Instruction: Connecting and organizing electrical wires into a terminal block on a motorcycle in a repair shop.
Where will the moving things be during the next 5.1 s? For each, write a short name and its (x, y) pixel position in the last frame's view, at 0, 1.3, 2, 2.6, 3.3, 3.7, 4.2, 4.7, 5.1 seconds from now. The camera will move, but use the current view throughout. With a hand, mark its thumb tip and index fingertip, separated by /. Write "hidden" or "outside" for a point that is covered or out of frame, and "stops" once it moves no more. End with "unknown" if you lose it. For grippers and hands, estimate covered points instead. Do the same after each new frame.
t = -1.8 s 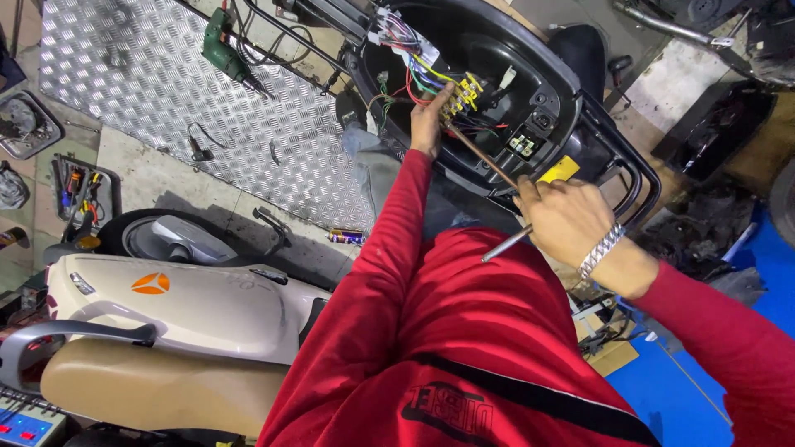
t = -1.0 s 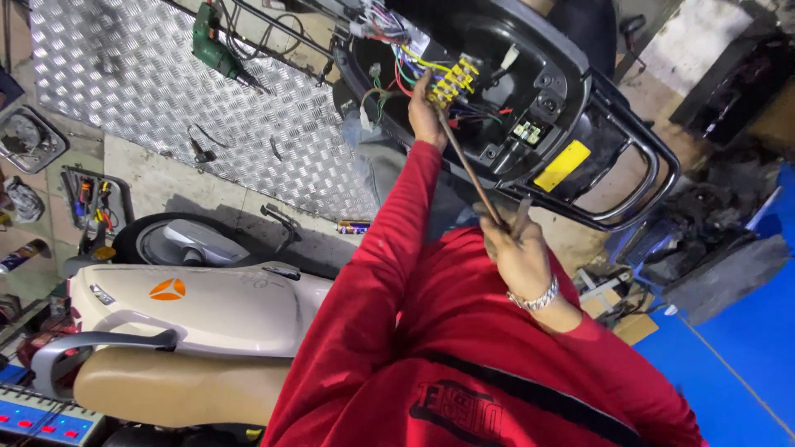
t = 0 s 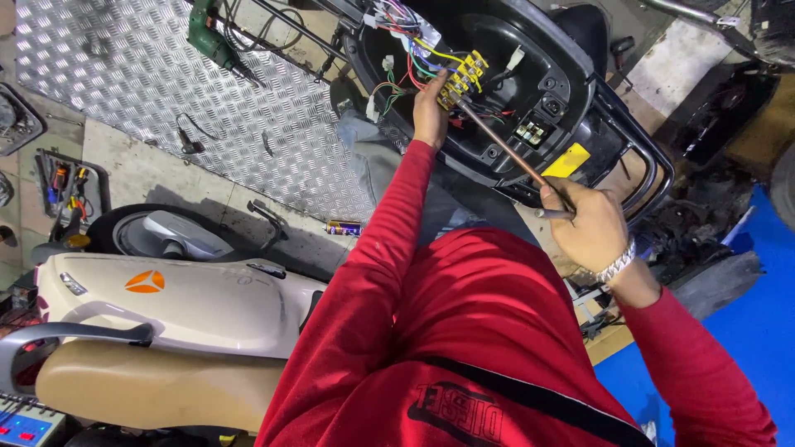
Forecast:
T-handle socket wrench: (515, 156) (487, 163) (497, 155) (523, 146) (527, 142) (525, 141) (524, 145) (510, 151) (509, 144)
right hand: (547, 192)/(544, 181) (507, 253)/(502, 190) (516, 177)/(512, 170) (556, 183)/(552, 173) (555, 175)/(555, 158) (561, 177)/(560, 160) (552, 178)/(551, 161) (524, 180)/(506, 154) (532, 155)/(506, 185)

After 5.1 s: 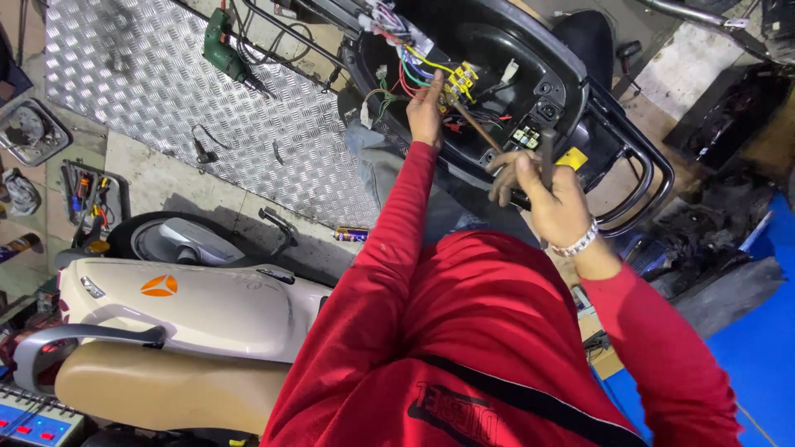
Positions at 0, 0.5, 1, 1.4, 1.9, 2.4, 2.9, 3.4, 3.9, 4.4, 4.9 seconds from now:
T-handle socket wrench: (499, 148) (517, 146) (543, 149) (531, 147) (527, 151) (515, 136) (504, 137) (516, 142) (509, 142) (494, 153) (531, 143)
left hand: (441, 75)/(443, 75) (428, 79)/(429, 79) (441, 78)/(440, 80) (449, 77)/(447, 78) (450, 79)/(447, 78) (449, 79)/(446, 82) (443, 76)/(440, 81) (444, 78)/(442, 82) (446, 76)/(446, 77) (438, 72)/(439, 88) (460, 87)/(452, 77)
right hand: (521, 158)/(498, 189) (585, 145)/(557, 180) (566, 185)/(563, 198) (559, 177)/(556, 166) (549, 180)/(542, 168) (515, 185)/(522, 148) (489, 136)/(510, 135) (494, 137)/(499, 130) (527, 161)/(549, 146) (512, 183)/(514, 170) (561, 181)/(562, 163)

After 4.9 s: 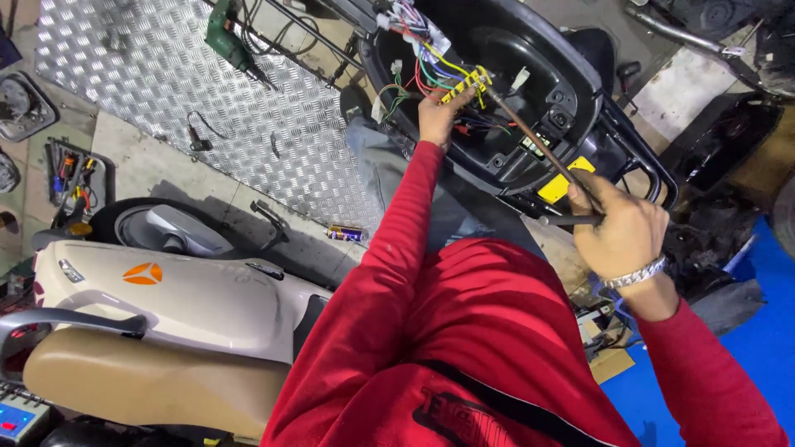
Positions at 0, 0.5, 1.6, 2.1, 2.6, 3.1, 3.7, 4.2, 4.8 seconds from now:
T-handle socket wrench: (547, 153) (538, 149) (514, 155) (517, 147) (542, 169) (546, 150) (544, 146) (532, 132) (547, 141)
left hand: (473, 94)/(466, 84) (474, 100)/(463, 87) (477, 85)/(462, 81) (463, 80)/(453, 80) (467, 85)/(461, 80) (475, 97)/(467, 86) (474, 97)/(463, 86) (467, 87)/(461, 85) (464, 81)/(458, 82)
right hand: (574, 191)/(576, 174) (566, 185)/(567, 167) (515, 197)/(515, 189) (540, 173)/(528, 173) (571, 203)/(566, 205) (570, 185)/(570, 161) (568, 184)/(564, 152) (555, 170)/(543, 150) (592, 137)/(569, 192)

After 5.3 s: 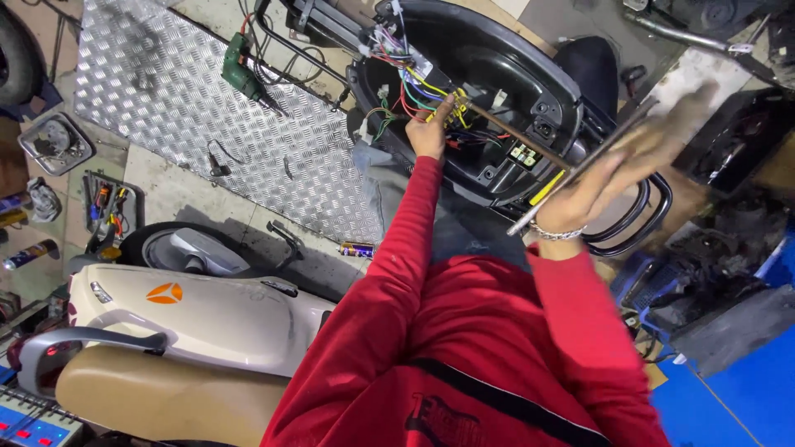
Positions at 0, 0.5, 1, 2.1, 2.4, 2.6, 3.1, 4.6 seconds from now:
T-handle socket wrench: (530, 144) (502, 145) (518, 153) (564, 201) (487, 248) (451, 282) (422, 311) (489, 178)
yellow terminal block with wires: (450, 106) (449, 108) (449, 112) (433, 119) stops
yellow plastic cover: (547, 189) (547, 189) (547, 189) (547, 189) (547, 189) (547, 189) (547, 189) (622, 249)
left hand: (454, 96)/(446, 99) (456, 98)/(452, 100) (455, 101)/(450, 113) (443, 163)/(441, 133) (450, 204)/(445, 197) (412, 236)/(413, 233) (388, 277)/(388, 268) (471, 215)/(465, 205)
right hand: (592, 174)/(645, 122) (512, 176)/(510, 150) (531, 170)/(534, 157) (586, 203)/(578, 202) (514, 255)/(516, 252) (467, 304)/(469, 302) (439, 326)/(452, 319) (628, 237)/(645, 238)

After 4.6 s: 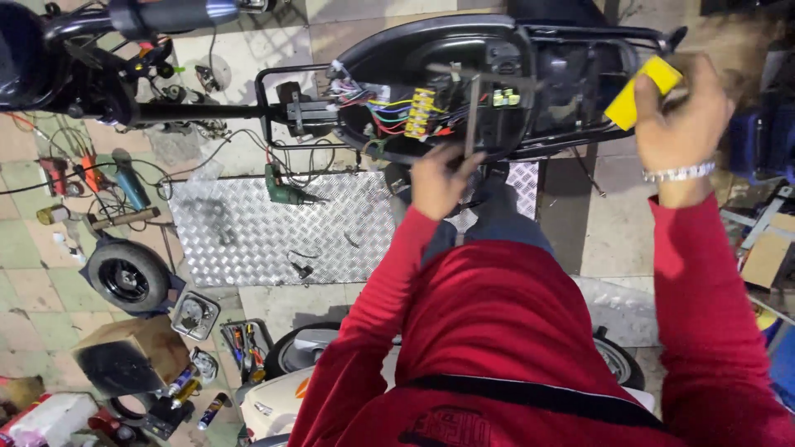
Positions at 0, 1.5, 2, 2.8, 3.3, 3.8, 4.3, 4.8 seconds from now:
T-handle socket wrench: (472, 114) (589, 85) stops
yellow plastic cover: (642, 92) (464, 115) (426, 115) (421, 113) (427, 104) (424, 105) (421, 107) (428, 108)
left hand: (482, 156)/(474, 153) (420, 133)/(417, 134) (430, 133)/(417, 140) (422, 132)/(410, 138) (429, 124)/(418, 129) (424, 120)/(426, 123) (420, 135)/(409, 139) (407, 167)/(406, 164)
right hand: (640, 78)/(657, 67) (472, 104)/(475, 85) (430, 102)/(429, 87) (429, 104)/(425, 87) (432, 89)/(426, 84) (427, 86)/(424, 82) (426, 81)/(433, 55) (432, 110)/(447, 80)

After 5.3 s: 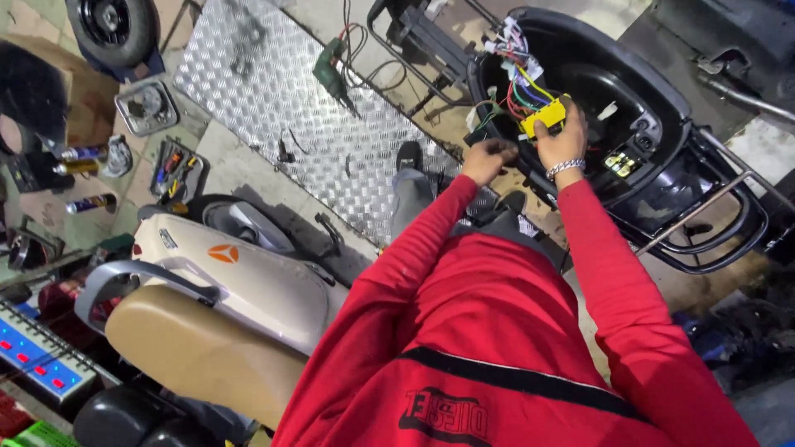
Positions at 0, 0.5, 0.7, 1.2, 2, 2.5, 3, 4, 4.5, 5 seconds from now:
left hand: (518, 151)/(513, 147) (484, 134)/(482, 132) (495, 138)/(492, 133) (512, 152)/(507, 147) (502, 133)/(493, 127) (348, 143)/(349, 144) (344, 107)/(347, 102) (363, 169)/(365, 168) (388, 150)/(390, 153) (390, 153)/(388, 156)
right hand: (537, 122)/(565, 96) (539, 138)/(567, 113) (546, 145)/(574, 126) (528, 164)/(538, 150) (513, 157)/(521, 144) (350, 122)/(363, 111) (351, 108)/(383, 100) (377, 155)/(392, 151) (428, 149)/(430, 150) unknown

